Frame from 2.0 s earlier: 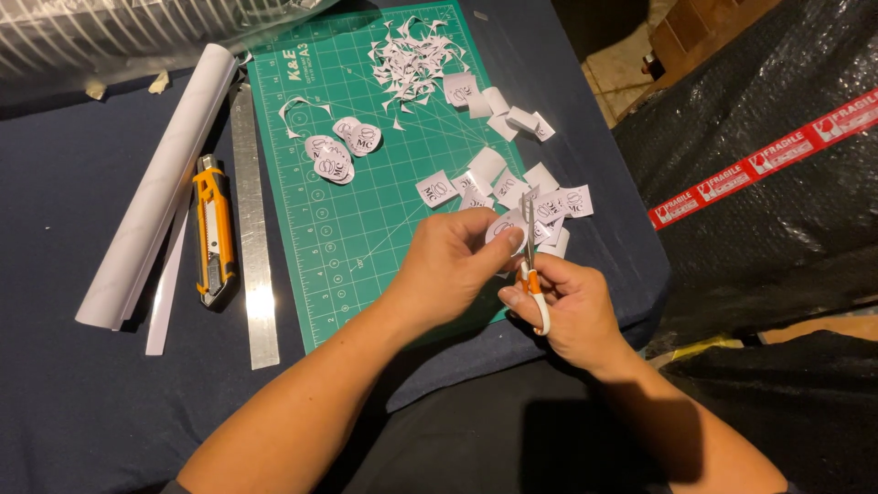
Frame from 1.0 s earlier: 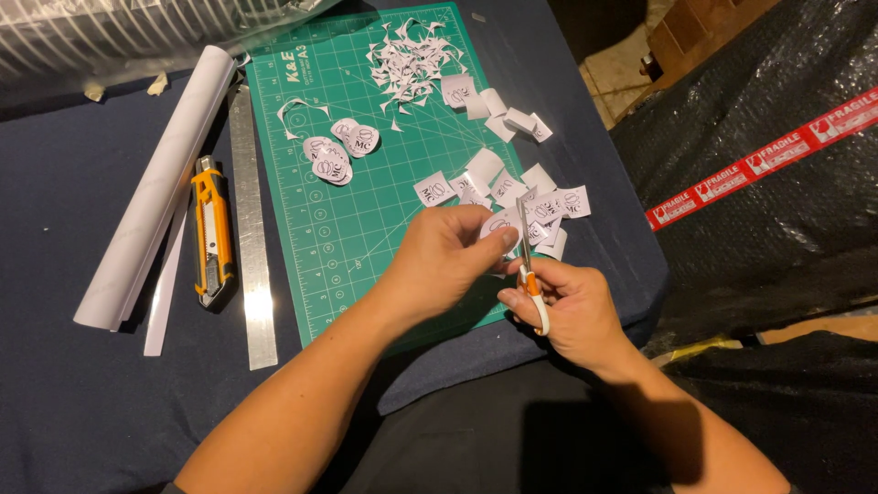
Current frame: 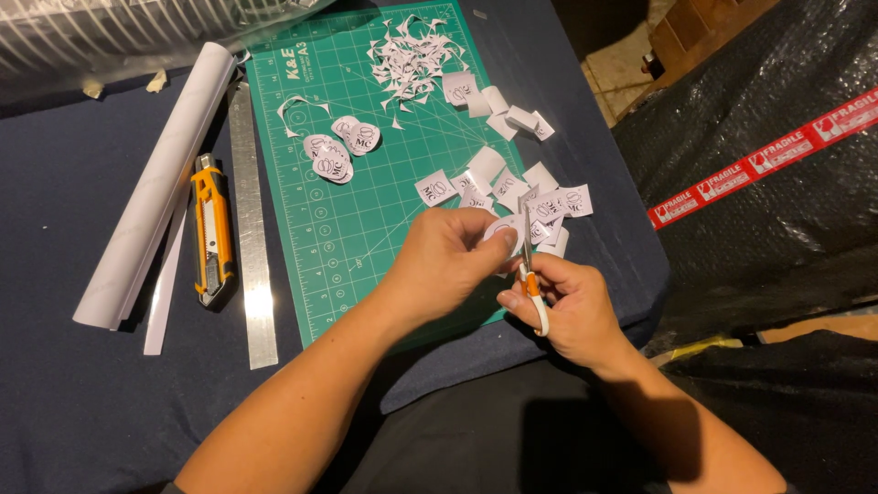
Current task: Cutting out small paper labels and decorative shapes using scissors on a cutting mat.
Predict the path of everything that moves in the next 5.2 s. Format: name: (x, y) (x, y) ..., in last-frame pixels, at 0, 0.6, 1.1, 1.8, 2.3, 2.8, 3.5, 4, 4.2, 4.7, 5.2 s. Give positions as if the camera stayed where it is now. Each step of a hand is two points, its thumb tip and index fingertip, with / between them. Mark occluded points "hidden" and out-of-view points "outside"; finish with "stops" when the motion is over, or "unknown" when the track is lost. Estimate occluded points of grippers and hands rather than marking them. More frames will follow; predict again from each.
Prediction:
small white printed paper label: (505, 233) (504, 235) (503, 238) (502, 243) (501, 242) (503, 233) (507, 243) (505, 244) (505, 246) stops
left hand: (509, 234)/(512, 254) (509, 237)/(511, 256) (505, 240)/(507, 257) (510, 244)/(507, 261) (501, 245)/(498, 259) (510, 236)/(511, 251) (510, 245)/(511, 259) (513, 245)/(511, 262) (509, 249)/(508, 265) (507, 250)/(505, 263) (502, 260)/(497, 273)
right hand: (502, 298)/(504, 274) (503, 294)/(505, 276) (504, 300)/(507, 275) (504, 302)/(506, 277) (506, 303)/(505, 279) (499, 301)/(500, 273) (506, 301)/(507, 282) (505, 303)/(506, 282) (507, 307)/(507, 283) (507, 308)/(505, 283) (512, 316)/(511, 293)

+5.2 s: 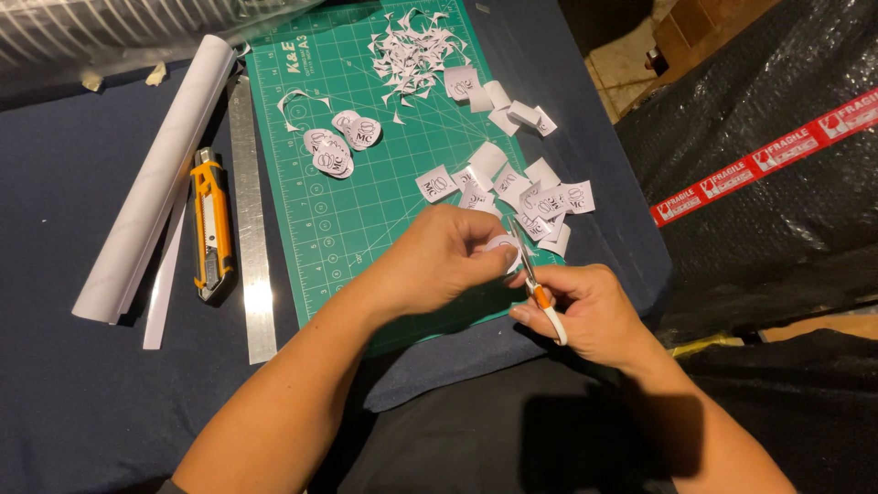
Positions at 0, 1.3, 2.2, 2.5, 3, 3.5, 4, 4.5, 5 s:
orange and white scissors: (535, 285) (535, 279) (537, 285) (539, 287) (592, 222) (594, 225) (588, 223) (579, 231) (577, 174)
small white printed paper label: (503, 248) (507, 244) (502, 248) (501, 250) (460, 194) (366, 154) stops
small white printed paper label: (436, 184) (436, 184) (436, 184) (436, 184) (436, 184) (436, 184) (451, 160) (485, 184) (503, 195)
left hand: (504, 256)/(499, 270) (516, 246)/(516, 260) (504, 254)/(498, 270) (507, 260)/(499, 274) (451, 199)/(449, 195) (386, 160)/(375, 151) (447, 153)/(452, 123) (507, 176)/(494, 164) (515, 195)/(500, 172)
right hand: (514, 313)/(513, 290) (509, 303)/(510, 280) (516, 315)/(513, 289) (520, 314)/(516, 291) (564, 239)/(567, 218) (561, 239)/(564, 218) (558, 240)/(560, 217) (549, 248)/(552, 220) (527, 194)/(548, 155)

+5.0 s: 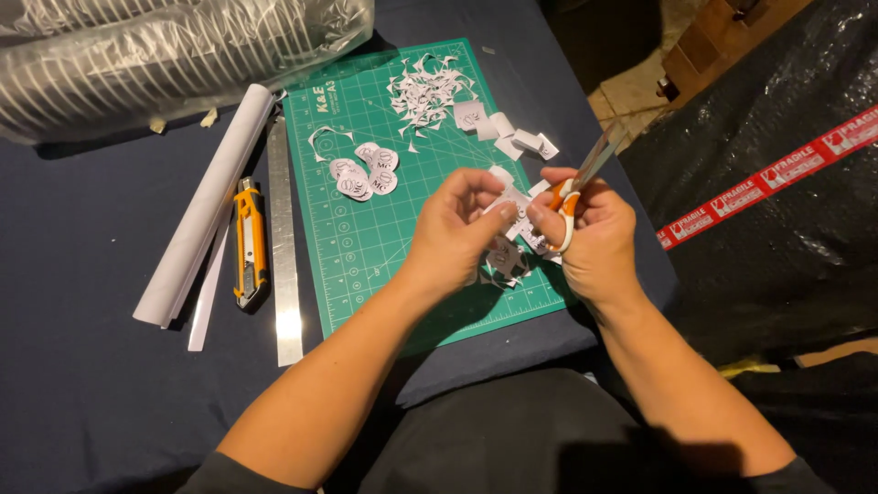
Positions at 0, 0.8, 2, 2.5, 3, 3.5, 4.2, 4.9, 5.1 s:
orange and white scissors: (572, 189) (535, 253) (532, 243) (535, 244) (536, 246) (540, 250) stops
left hand: (516, 209)/(502, 189) (519, 205)/(519, 214) (512, 203)/(515, 213) (514, 201)/(516, 212) (511, 203)/(513, 216) (514, 211)/(515, 220) (514, 208)/(513, 220) (511, 222)/(514, 228) (512, 223)/(517, 229)
right hand: (527, 208)/(546, 174) (507, 277)/(513, 266) (500, 263)/(506, 250) (508, 266)/(513, 253) (508, 267)/(514, 256) (519, 273)/(520, 256) (508, 273)/(514, 262) stops

